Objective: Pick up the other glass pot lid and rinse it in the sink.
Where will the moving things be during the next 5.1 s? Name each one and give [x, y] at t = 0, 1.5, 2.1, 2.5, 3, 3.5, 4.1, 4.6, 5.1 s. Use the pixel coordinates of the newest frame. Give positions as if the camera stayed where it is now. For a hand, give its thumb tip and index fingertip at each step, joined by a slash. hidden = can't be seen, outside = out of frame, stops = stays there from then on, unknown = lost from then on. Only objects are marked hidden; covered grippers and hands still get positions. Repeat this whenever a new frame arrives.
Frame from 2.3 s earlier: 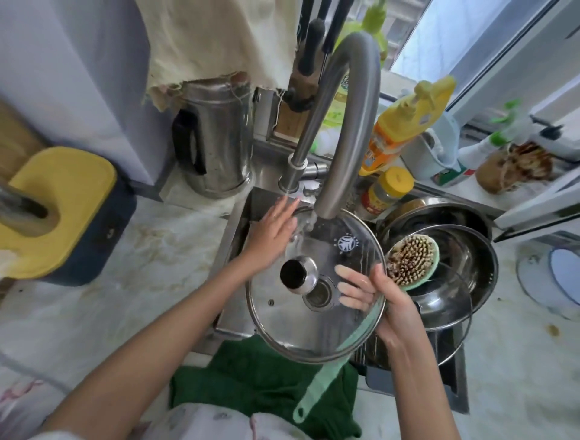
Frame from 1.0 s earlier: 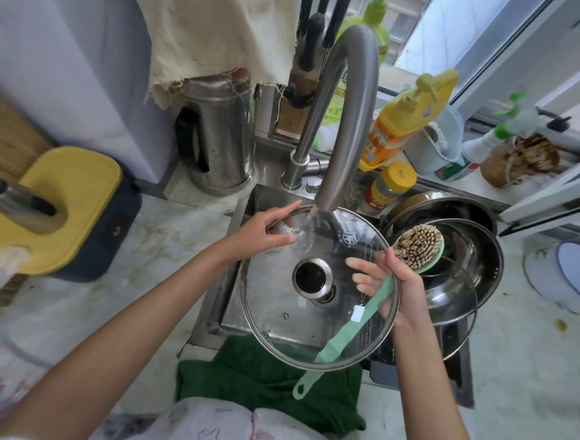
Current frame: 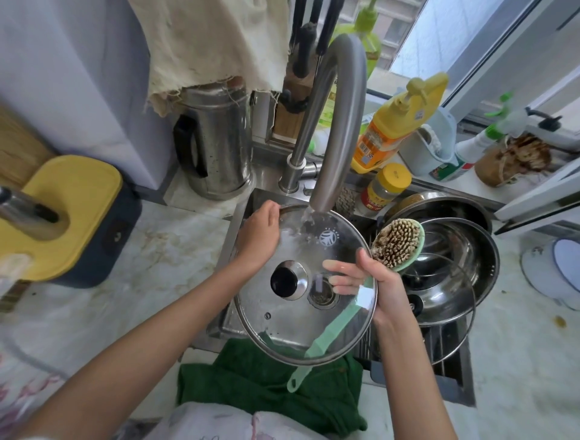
glass pot lid with steel rim: [304, 284] [314, 278] [317, 246] [320, 236] [315, 233] [313, 246] [309, 259] [318, 280] [297, 251]
green long-handled dish brush: [362, 299] [368, 297] [353, 281] [359, 278] [338, 289] [354, 254] [332, 326] [433, 285] [415, 263]
left hand: [272, 202]/[277, 217] [292, 217]/[294, 215] [292, 248]/[287, 226] [308, 299]/[327, 275] [268, 205]/[266, 190] [288, 247]/[298, 262] [270, 279]/[288, 225] [264, 268]/[308, 242] [243, 271]/[272, 216]
right hand: [358, 253]/[331, 266] [364, 248]/[340, 253] [360, 231]/[353, 232] [372, 229]/[358, 228] [366, 236]/[353, 234] [322, 245]/[321, 249] [317, 336]/[304, 290] [360, 238]/[356, 215] [339, 228]/[331, 208]

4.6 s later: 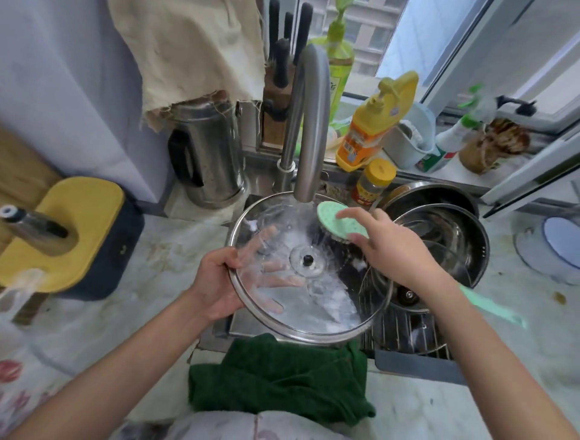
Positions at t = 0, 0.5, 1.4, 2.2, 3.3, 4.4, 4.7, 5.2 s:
glass pot lid with steel rim: [309, 267] [289, 244] [292, 200] [306, 259] [270, 305] [265, 328] [265, 314] [356, 317]
green long-handled dish brush: [417, 263] [402, 246] [335, 286] [378, 332] [326, 219] [349, 276] [348, 292] [502, 363]
left hand: [258, 260]/[297, 234] [239, 262]/[264, 215] [240, 235]/[266, 174] [264, 272]/[277, 245] [237, 316]/[239, 288] [246, 330]/[241, 317] [246, 323]/[244, 301] [339, 329]/[319, 281]
right hand: [346, 227]/[341, 207] [328, 221]/[320, 204] [342, 219]/[329, 233] [357, 264]/[357, 274] [311, 196]/[319, 187] [345, 286]/[335, 253] [355, 299]/[341, 266] [519, 327]/[515, 325]

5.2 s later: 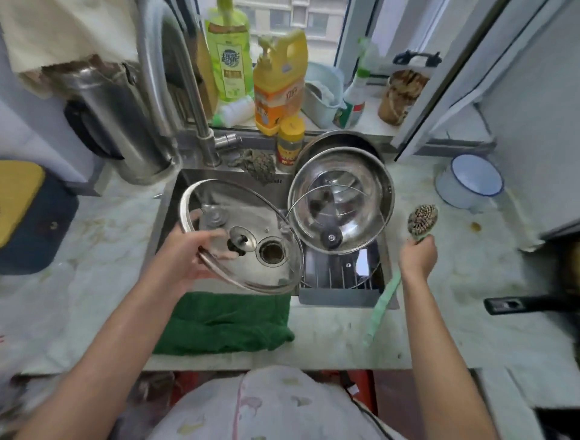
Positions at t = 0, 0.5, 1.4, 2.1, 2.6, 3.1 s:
glass pot lid with steel rim: [241, 237] [274, 240] [278, 201] [344, 235] [343, 236] [348, 225]
green long-handled dish brush: [399, 272] [414, 271] [412, 263] stops
left hand: [218, 243]/[208, 211] [244, 260]/[237, 217] [211, 228]/[238, 192] [298, 240]/[302, 230] [304, 228]/[303, 210] [301, 221]/[304, 212]
right hand: [415, 242]/[416, 243] [420, 218]/[433, 208] [332, 185]/[337, 183] [379, 222]/[391, 226] [367, 219]/[370, 216] [371, 209]/[375, 203]

